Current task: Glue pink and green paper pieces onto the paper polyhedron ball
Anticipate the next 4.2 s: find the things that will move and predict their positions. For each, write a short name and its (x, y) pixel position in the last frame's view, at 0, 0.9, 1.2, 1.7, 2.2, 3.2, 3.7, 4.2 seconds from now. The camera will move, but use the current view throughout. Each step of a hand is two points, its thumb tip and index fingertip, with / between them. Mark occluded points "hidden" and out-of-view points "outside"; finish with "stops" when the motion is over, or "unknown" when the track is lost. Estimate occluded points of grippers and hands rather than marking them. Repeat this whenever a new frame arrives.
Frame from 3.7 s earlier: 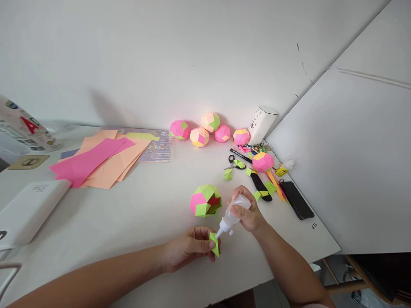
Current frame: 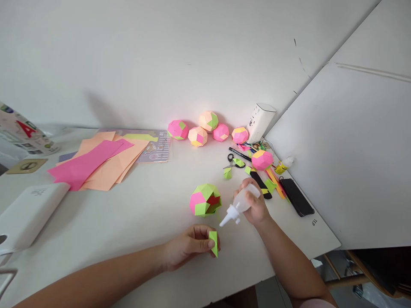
translucent white glue bottle: (241, 203) (240, 183) (237, 179) stops
folded green paper piece: (213, 243) (216, 246) (215, 244) (208, 244) (210, 240) (222, 197) (218, 200) (217, 203)
left hand: (217, 244)/(215, 251) (220, 250)/(215, 256) (220, 249)/(215, 253) (219, 257)/(215, 252) (217, 252)/(223, 242) (209, 222)/(198, 190) (205, 218)/(202, 181) (204, 220)/(206, 186)
right hand: (246, 191)/(244, 189) (234, 185)/(238, 176) (248, 186)/(246, 179) (208, 245)/(210, 246) (221, 248)/(210, 241) (221, 201)/(226, 199) (216, 205)/(222, 204) (215, 208)/(221, 207)

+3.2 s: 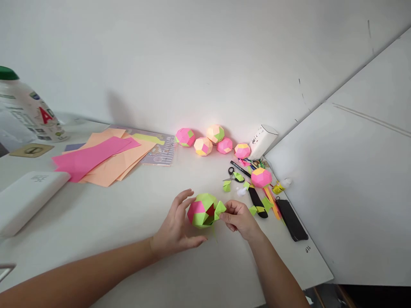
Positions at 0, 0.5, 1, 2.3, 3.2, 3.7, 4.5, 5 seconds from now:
translucent white glue bottle: (241, 191) (241, 191) (241, 191) (241, 191) (241, 191) (241, 191) (242, 195) (249, 202)
folded green paper piece: (220, 210) (215, 212) (214, 216) (213, 216) (222, 224) (235, 217) stops
left hand: (204, 234)/(199, 200) (202, 229)/(202, 191) (200, 232)/(206, 196) (200, 232)/(206, 198) (202, 214)/(194, 189) (202, 218)/(195, 190) (202, 225)/(198, 191) (203, 229)/(203, 196)
right hand: (219, 214)/(224, 213) (214, 218)/(220, 217) (213, 221)/(218, 220) (212, 221)/(217, 221) (226, 222)/(230, 223) (241, 206)/(244, 210) (236, 201)/(239, 187) (243, 206)/(249, 192)

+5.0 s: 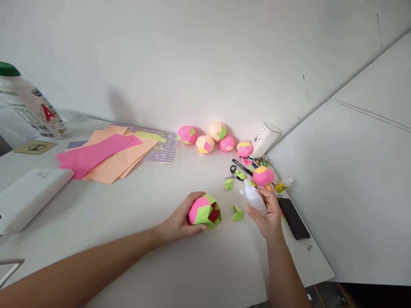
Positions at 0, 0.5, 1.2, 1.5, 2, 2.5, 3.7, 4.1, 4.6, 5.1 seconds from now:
translucent white glue bottle: (255, 200) (248, 203) (241, 204) (241, 205) (241, 204) (241, 205) (240, 206) (239, 207) (242, 209) (245, 209)
unfinished pink and green paper ball: (204, 212) (208, 225) stops
left hand: (206, 226)/(206, 194) (205, 233)/(209, 206) (205, 231)/(213, 208) (206, 233)/(214, 209) (206, 232)/(214, 209) (206, 232)/(214, 209) (206, 232)/(213, 210) (206, 231)/(212, 209) stops
right hand: (246, 205)/(252, 190) (245, 215)/(252, 205) (242, 211)/(249, 207) (242, 211)/(248, 207) (243, 208)/(249, 207) (243, 209)/(250, 208) (242, 210)/(250, 210) stops

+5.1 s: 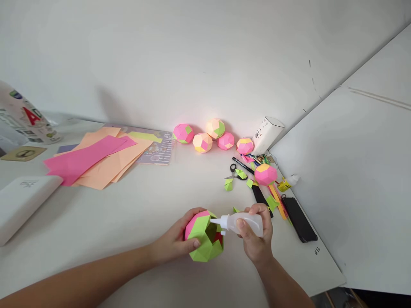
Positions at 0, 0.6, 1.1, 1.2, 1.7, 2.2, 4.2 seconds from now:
translucent white glue bottle: (241, 223) (240, 227) (239, 225) (240, 225) (241, 223) (240, 225) (250, 193)
unfinished pink and green paper ball: (204, 236) (204, 236) (204, 236) (204, 236) (204, 236) (204, 236) (203, 218)
left hand: (200, 241)/(208, 212) (200, 241)/(208, 213) (199, 240)/(208, 213) (199, 240)/(208, 213) (199, 241)/(208, 213) (200, 241)/(209, 213) (199, 223)/(200, 201)
right hand: (239, 219)/(249, 216) (237, 221)/(247, 217) (238, 221)/(246, 217) (239, 219)/(247, 217) (241, 217)/(248, 216) (239, 219)/(248, 217) (245, 200)/(247, 190)

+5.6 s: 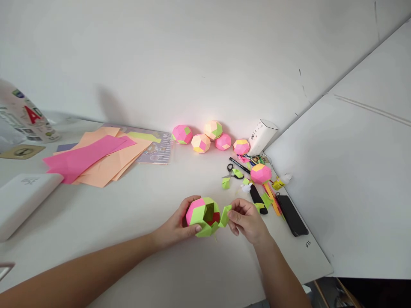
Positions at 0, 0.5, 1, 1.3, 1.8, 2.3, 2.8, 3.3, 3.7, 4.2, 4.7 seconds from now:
folded green paper piece: (225, 216) (217, 219) (220, 216) (217, 217) (215, 218) stops
right hand: (227, 211)/(231, 214) (217, 218)/(216, 214) (216, 220)/(218, 216) (215, 222)/(219, 219) (212, 224)/(216, 220) (210, 228)/(213, 221) (210, 230)/(213, 222) (211, 229)/(211, 219) (211, 227)/(213, 214) stops

